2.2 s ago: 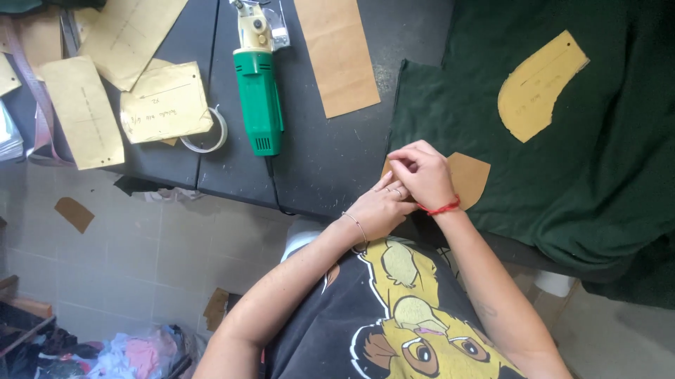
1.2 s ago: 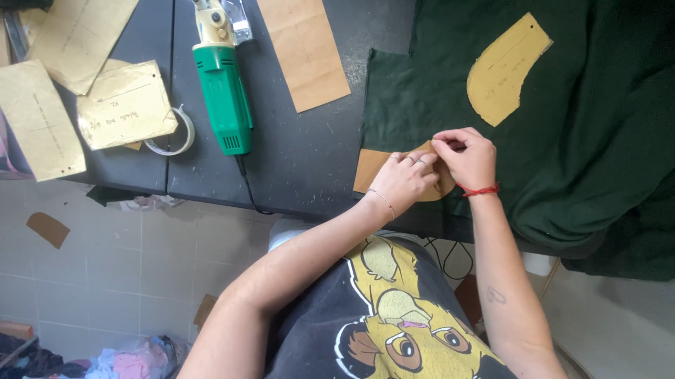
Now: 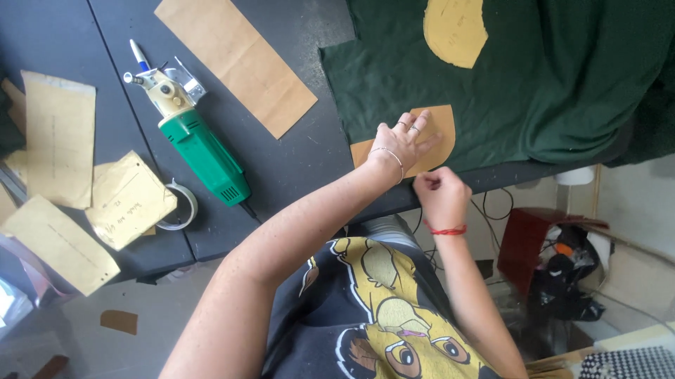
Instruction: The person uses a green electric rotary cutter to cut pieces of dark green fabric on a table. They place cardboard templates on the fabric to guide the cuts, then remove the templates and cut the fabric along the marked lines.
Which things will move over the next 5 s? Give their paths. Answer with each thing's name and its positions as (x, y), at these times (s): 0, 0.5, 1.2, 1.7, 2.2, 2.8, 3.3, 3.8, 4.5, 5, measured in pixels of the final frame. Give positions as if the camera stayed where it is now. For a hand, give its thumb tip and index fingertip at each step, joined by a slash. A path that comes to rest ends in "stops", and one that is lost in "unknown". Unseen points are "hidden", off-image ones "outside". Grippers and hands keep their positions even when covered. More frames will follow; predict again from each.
brown curved cardboard template: (417, 144) (419, 144) (411, 145) (329, 137) (260, 136) stops
yellow curved cardboard template: (455, 23) (455, 23) (455, 23) outside (381, 77) (387, 77) (383, 79) stops
small bright green chalk: hidden hidden (489, 118) (439, 133) (390, 149) hidden hidden hidden hidden hidden
left hand: (391, 162)/(433, 140) (388, 181)/(429, 141) (377, 167)/(374, 134) (304, 171)/(297, 168) (342, 119)/(333, 99) (347, 121)/(342, 101) (343, 124)/(339, 102) (338, 130)/(337, 104) (415, 101)/(421, 78) (414, 102)/(422, 85)
right hand: (424, 176)/(425, 177) (371, 191)/(372, 197) (494, 112)/(494, 99) (449, 40)/(455, 49) (371, 110)/(367, 134) (432, 61)/(437, 54) (424, 61)/(430, 55) (422, 63)/(431, 56) (439, 53)/(441, 47) (429, 49)/(431, 48)

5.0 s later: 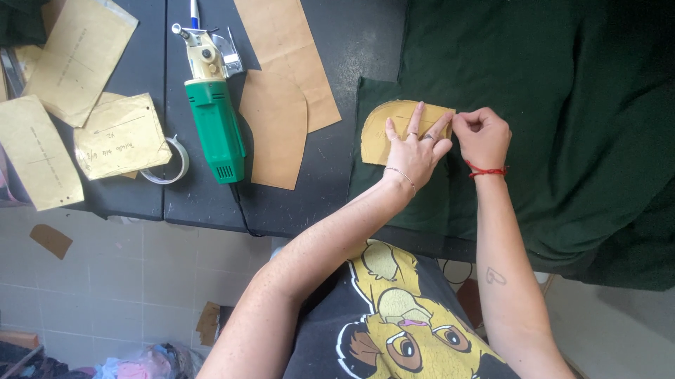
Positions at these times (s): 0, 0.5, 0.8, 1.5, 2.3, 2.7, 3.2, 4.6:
yellow curved cardboard template: (404, 130) (404, 125) (403, 123) (382, 135) (399, 129) (400, 127) (408, 127) (250, 154)
small bright green chalk: hidden (445, 125) hidden hidden hidden hidden hidden (483, 183)
left hand: (426, 157)/(438, 145) (427, 177)/(434, 144) (420, 181)/(409, 170) (422, 188)/(427, 150) (372, 151)/(384, 137) (363, 160)/(387, 139) (382, 156)/(398, 134) (260, 190)/(233, 147)
right hand: (457, 117)/(459, 117) (442, 129)/(444, 120) (362, 155)/(359, 151) (385, 105)/(387, 98) (389, 157)/(391, 151) (379, 167)/(381, 162) (393, 166)/(396, 158) (276, 137)/(292, 115)

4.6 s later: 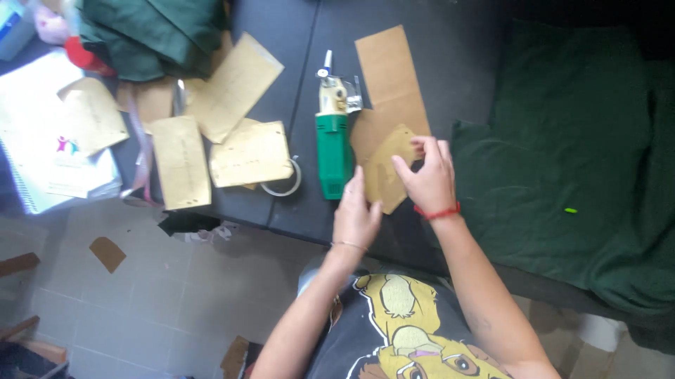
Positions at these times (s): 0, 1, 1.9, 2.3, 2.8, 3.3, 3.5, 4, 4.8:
brown curved cardboard template: (365, 142) (377, 176) (409, 181) outside outside hidden hidden hidden hidden
yellow curved cardboard template: (390, 168) (411, 239) (435, 304) outside outside hidden hidden hidden hidden
green electric rotary cutter: (334, 139) (334, 139) (334, 139) (334, 139) (334, 139) (334, 139) (334, 139) (351, 149) (346, 150)
left hand: (377, 205)/(360, 166) (390, 236)/(397, 204) (405, 238)/(441, 225) outside outside outside (362, 328)/(376, 331) (335, 260)/(352, 257) (301, 246)/(315, 241)
right hand: (399, 159)/(416, 143) (433, 227)/(442, 217) (455, 308)/(455, 308) outside outside (419, 347)/(426, 335) (389, 272)/(396, 258) (332, 175)/(362, 142) (332, 170)/(360, 134)

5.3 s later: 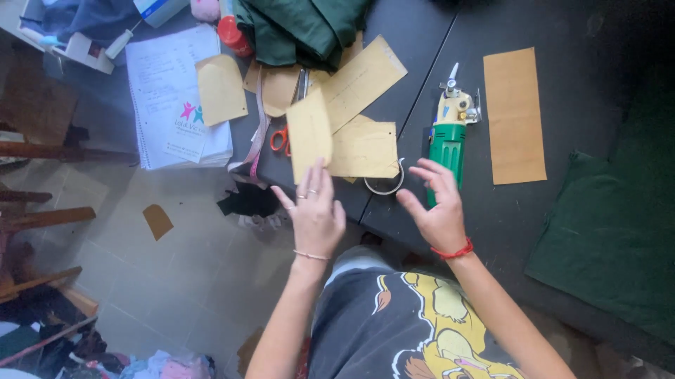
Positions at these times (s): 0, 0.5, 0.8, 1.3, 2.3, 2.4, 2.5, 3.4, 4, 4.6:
green electric rotary cutter: (448, 145) (448, 145) (448, 145) (448, 145) hidden hidden hidden (456, 189) (551, 218) (664, 376)
yellow rectangular cardboard template: (310, 135) (494, 180) (497, 192) (567, 195) outside outside outside hidden hidden hidden
larger yellow rectangular cardboard template: (361, 81) (362, 82) (375, 78) (547, 182) hidden hidden hidden hidden hidden hidden
left hand: (337, 209)/(333, 173) (351, 116)/(326, 94) (344, 104)/(338, 96) (446, 197)/(444, 195) outside outside outside (464, 297)/(458, 296) (507, 249)/(502, 251) (572, 295)/(600, 292)
right hand: (403, 193)/(415, 164) (487, 192)/(497, 180) (486, 200)/(490, 184) (544, 203)/(557, 183) outside outside outside (432, 234)/(463, 220) (511, 247)/(549, 219) (573, 350)/(583, 363)

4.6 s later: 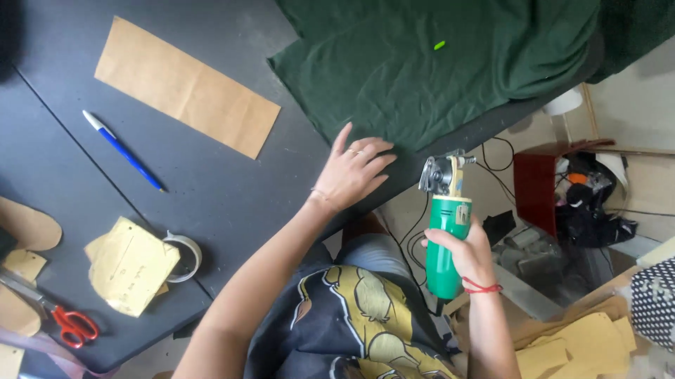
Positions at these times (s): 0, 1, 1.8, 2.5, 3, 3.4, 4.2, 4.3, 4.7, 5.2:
green electric rotary cutter: (447, 223) (479, 149) (478, 50) (433, 50) (409, 48) (386, 75) (355, 113) (389, 108) (460, 153) (428, 160)
small dark green fabric piece: hidden hidden hidden hidden hidden hidden (374, 142) (378, 143) (336, 175) (334, 176)
left hand: (385, 174)/(392, 157) (395, 162)/(411, 150) (419, 146)/(416, 148) (419, 150)/(415, 147) (416, 151)/(413, 148) (414, 151)/(412, 149) (364, 174)/(342, 171) (362, 173)/(333, 170) (291, 200)/(274, 191) (289, 209)/(280, 211)
right hand: (411, 232)/(435, 219) (448, 160)/(468, 150) (507, 77)/(486, 49) (469, 65)/(439, 42) (453, 43)/(411, 30) (431, 64)/(393, 53) (388, 135)/(353, 98) (426, 124)/(392, 89) (504, 149)/(469, 126) (466, 163)/(438, 133)

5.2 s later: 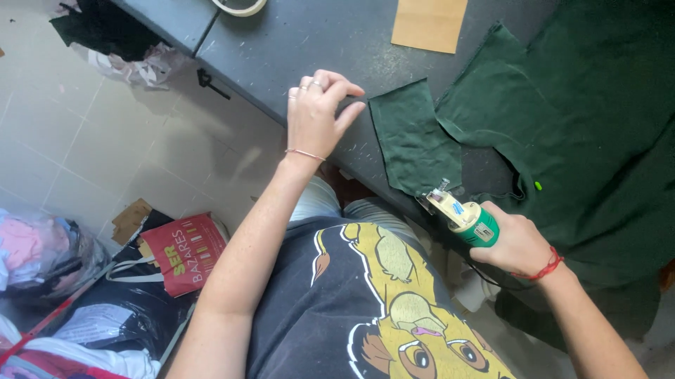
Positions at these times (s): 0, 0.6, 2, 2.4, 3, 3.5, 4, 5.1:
green electric rotary cutter: (469, 221) (453, 214) (408, 179) (404, 159) (403, 132) (453, 174) (510, 219) (431, 182)
small dark green fabric piece: (416, 139) (416, 139) (408, 113) (407, 104) (382, 126) (382, 126) (382, 126) outside
thin dark green fabric scrap: hidden hidden hidden hidden (361, 110) (81, 37) hidden hidden
left hand: (360, 105)/(357, 96) (369, 103)/(368, 85) (363, 90)/(359, 93) (363, 90)/(358, 91) (357, 89)/(349, 92) (9, 40)/(11, 48) (311, 40)/(317, 29) outside
right hand: (464, 254)/(474, 218) (446, 246)/(457, 210) (388, 206)/(410, 184) (380, 185)/(404, 166) (379, 159)/(405, 137) (418, 187)/(440, 171) (465, 221)/(486, 217) (398, 186)/(428, 174)

